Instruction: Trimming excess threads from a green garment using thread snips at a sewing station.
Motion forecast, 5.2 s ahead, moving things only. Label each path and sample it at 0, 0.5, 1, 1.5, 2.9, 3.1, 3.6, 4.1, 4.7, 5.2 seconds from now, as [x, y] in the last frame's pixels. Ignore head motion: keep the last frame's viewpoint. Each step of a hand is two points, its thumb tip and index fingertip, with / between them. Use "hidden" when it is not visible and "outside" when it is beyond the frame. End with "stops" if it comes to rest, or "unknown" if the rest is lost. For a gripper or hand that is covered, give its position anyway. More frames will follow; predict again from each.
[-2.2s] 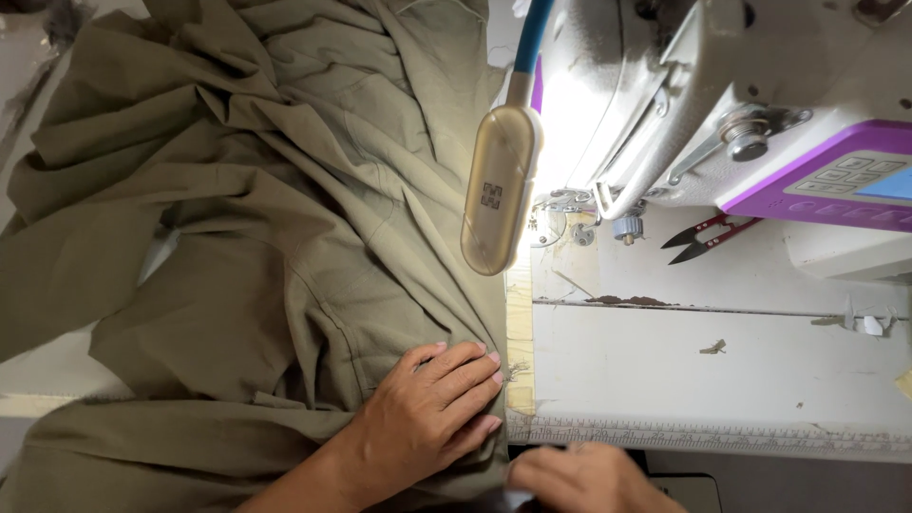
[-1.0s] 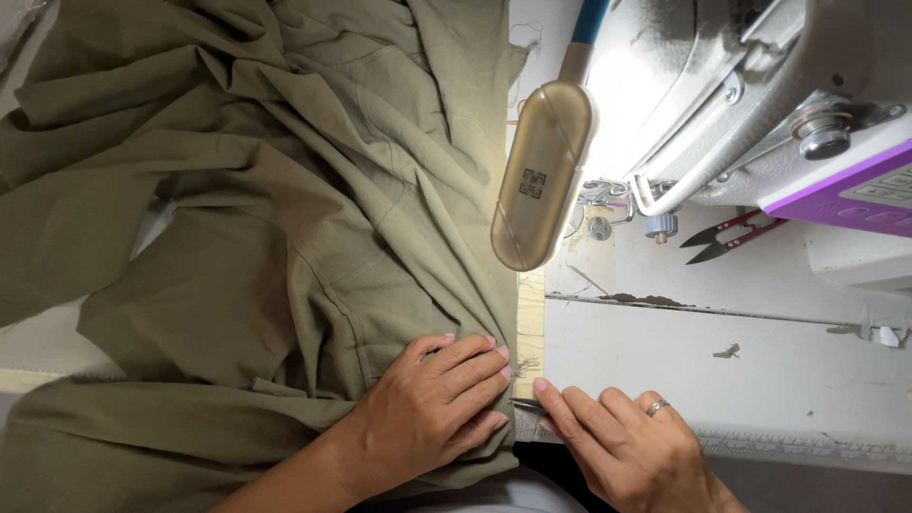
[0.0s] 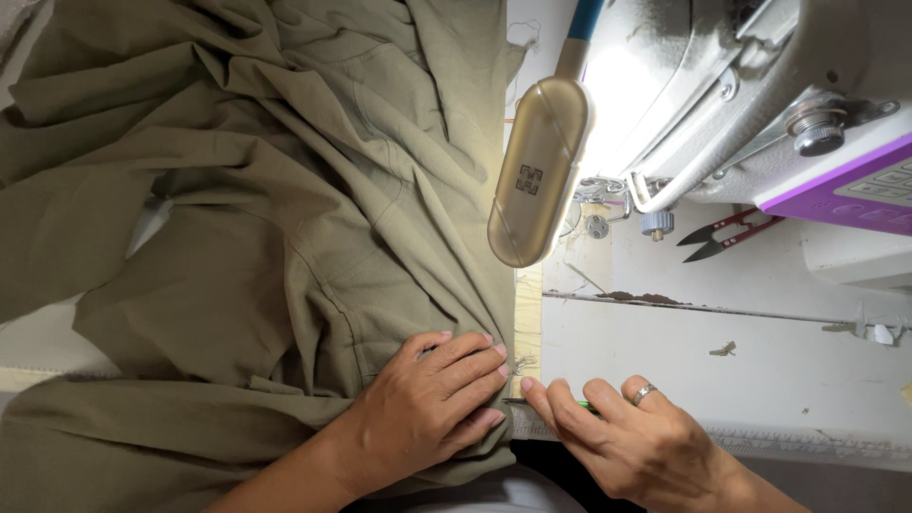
olive green garment: [274, 242] [270, 239] [268, 246] [269, 237] [303, 231] [309, 233] [314, 235] stops
green thread snips: [567, 406] [562, 406] [548, 410] [579, 429] hidden hidden hidden hidden hidden hidden
left hand: [495, 411]/[506, 368] [495, 415]/[506, 372] [495, 417]/[505, 375] [501, 424]/[511, 372] [511, 396]/[511, 329] [517, 373]/[533, 336] [513, 387]/[527, 353] [519, 413]/[532, 375] [506, 406]/[522, 364] [501, 409]/[530, 371]
right hand: [572, 400]/[531, 373] [572, 402]/[552, 379] [568, 410]/[531, 377] [539, 448]/[560, 399] [536, 477]/[541, 475] [546, 479]/[547, 481] [545, 477]/[550, 484] [557, 477]/[554, 489] [552, 483]/[555, 494] [547, 482]/[560, 492]

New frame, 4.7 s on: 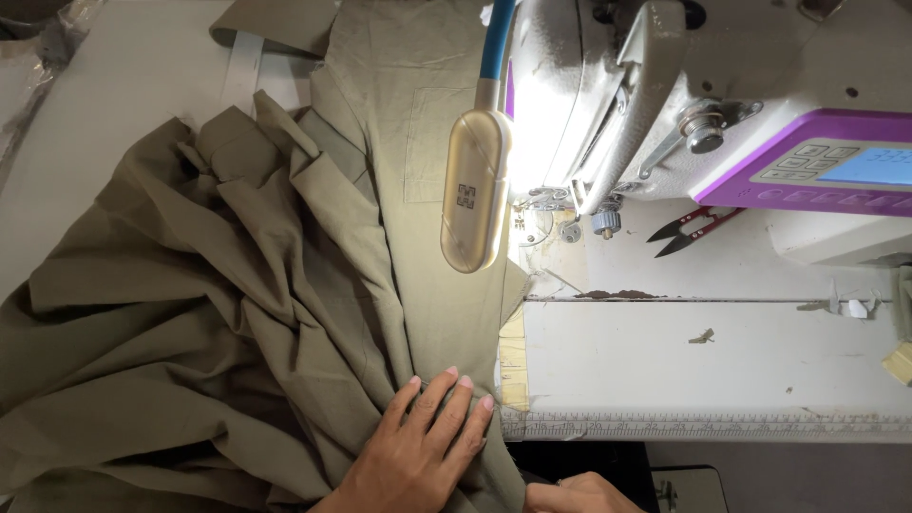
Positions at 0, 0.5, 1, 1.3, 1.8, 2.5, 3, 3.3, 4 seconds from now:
green thread snips: hidden hidden [528, 333] [540, 282] [547, 330] [518, 320] [542, 302] [531, 317] [506, 326]
left hand: [475, 439]/[485, 396] [471, 442]/[494, 402] [472, 445]/[494, 406] [471, 442]/[490, 407] [471, 441]/[489, 407] [468, 447]/[489, 406] [470, 447]/[491, 410] [469, 450]/[491, 410] [464, 460]/[486, 414]
right hand: [538, 511]/outside [531, 510]/outside [526, 339]/[531, 288] [553, 267]/[551, 255] [527, 330]/[531, 313] [480, 320]/[488, 341] [498, 316]/[503, 292] [495, 328]/[519, 307] [480, 336]/[500, 308]

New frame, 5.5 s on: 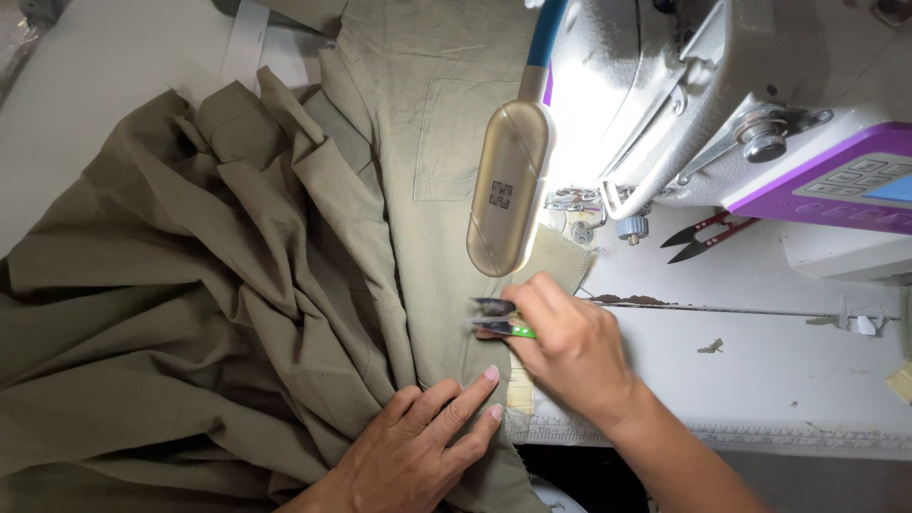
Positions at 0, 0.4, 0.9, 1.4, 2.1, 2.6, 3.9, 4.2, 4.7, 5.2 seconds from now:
olive green garment: [294, 289] [292, 290] [289, 300] [290, 298] [291, 289] [297, 295] [273, 285] [277, 288] [285, 283] [302, 277]
green thread snips: [510, 322] [552, 382] [544, 388] [573, 396] [562, 393] [522, 451] [609, 261] [593, 305] [565, 396] [538, 485]
left hand: [472, 446]/[495, 411] [472, 447]/[492, 410] [454, 457]/[490, 413] [444, 463]/[491, 413] [450, 460]/[494, 409] [470, 409]/[492, 376] [353, 419]/[368, 395] [438, 392]/[462, 379] [464, 362]/[494, 304] [471, 310]/[470, 253]
right hand: [501, 316]/[508, 299] [552, 387]/[553, 356] [569, 403]/[539, 368] [570, 406]/[539, 378] [560, 394]/[526, 370] [510, 437]/[510, 392] [633, 252]/[632, 235] [616, 294]/[603, 238] [490, 449]/[485, 435] [539, 455]/[525, 434]

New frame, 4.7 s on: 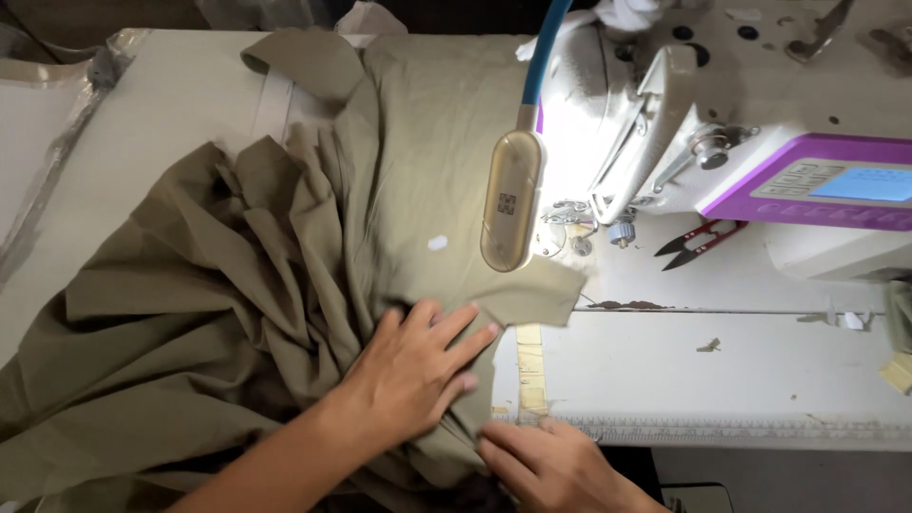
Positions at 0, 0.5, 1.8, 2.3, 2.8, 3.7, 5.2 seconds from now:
green thread snips: [557, 408] [537, 496] hidden hidden [549, 432] [539, 425] [609, 370]
left hand: [466, 379]/[491, 325] [471, 334]/[469, 282] [487, 411]/[508, 371] [496, 430]/[505, 380] [490, 431]/[496, 377] [486, 433]/[495, 380] [492, 366]/[507, 351]
right hand: [490, 457]/[485, 443] [537, 469]/[524, 448] [525, 491]/[511, 468] [497, 509]/[501, 483] [556, 442]/[558, 410] [539, 435]/[540, 404] [588, 392]/[592, 343]

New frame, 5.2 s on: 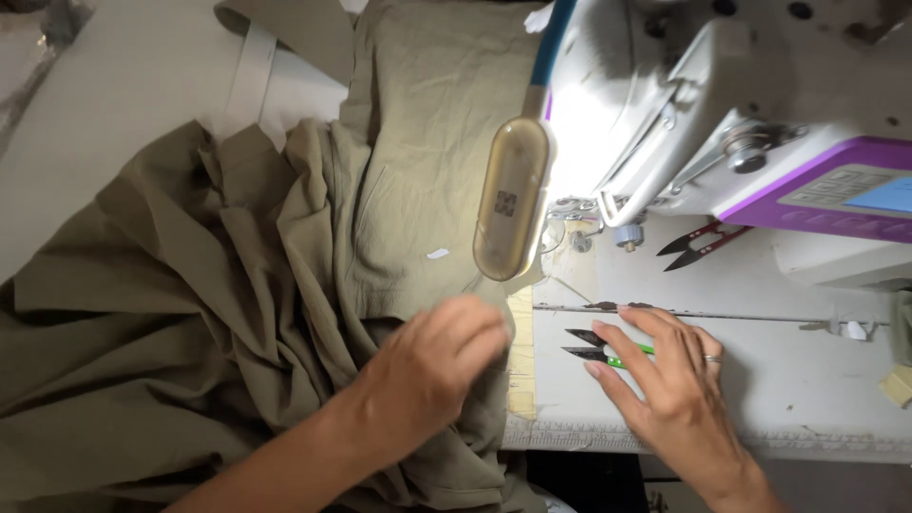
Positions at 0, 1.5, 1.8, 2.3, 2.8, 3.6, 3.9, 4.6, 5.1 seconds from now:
olive green garment: [306, 296] [296, 307] [297, 310] [308, 301] [320, 301] [329, 312] [332, 312] [331, 310] [333, 322]
green thread snips: [616, 352] [633, 343] [586, 361] [568, 358] [515, 482] [549, 512] [556, 512] outside [570, 432]
left hand: [492, 350]/[510, 335] [510, 333]/[516, 328] [516, 329]/[521, 322] [513, 341]/[524, 316] [347, 250]/[313, 194] [507, 422]/[524, 376] [515, 426]/[530, 374] [520, 419]/[527, 375] [515, 424]/[522, 379]
right hand: [592, 374]/[599, 323] [654, 357]/[653, 336] [565, 377]/[582, 334] [564, 353]/[583, 342] [514, 457]/[502, 429] [538, 485]/[530, 472] [547, 486]/[538, 470] [540, 486]/[528, 467] [570, 437]/[574, 403]

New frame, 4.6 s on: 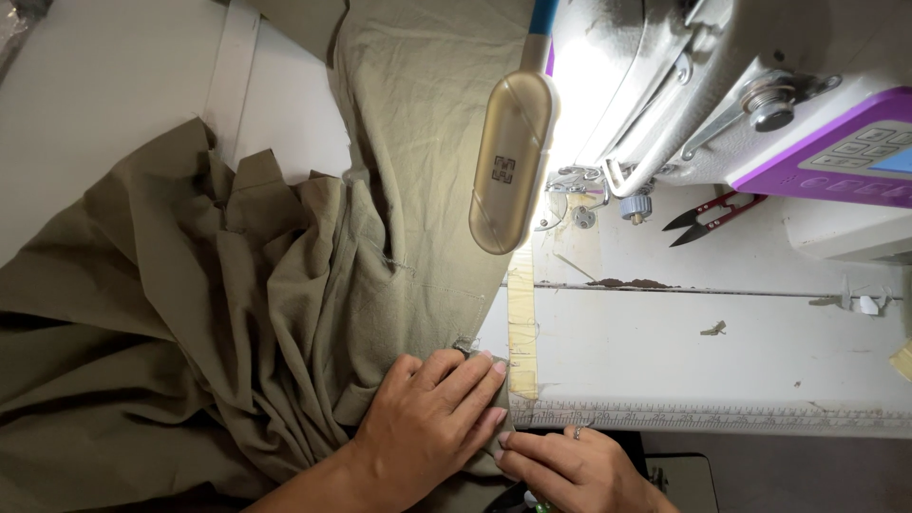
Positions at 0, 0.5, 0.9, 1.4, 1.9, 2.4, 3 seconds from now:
olive green garment: [302, 302] [303, 314] [297, 316] [297, 318] [295, 312] [243, 246] [267, 221]
green thread snips: [529, 499] [550, 417] [539, 410] [564, 411] [587, 371] [670, 288] [670, 288]
left hand: [496, 407]/[502, 363] [490, 412]/[497, 367] [487, 417]/[493, 368] [484, 417]/[491, 369] [487, 434]/[493, 369] [423, 139]/[429, 98] [497, 251]/[505, 200]
right hand: [519, 472]/[507, 454] [548, 423]/[551, 389] [531, 419]/[533, 387] [548, 418]/[527, 395] [566, 366]/[574, 344] [473, 452]/[473, 386] [561, 375]/[540, 347]

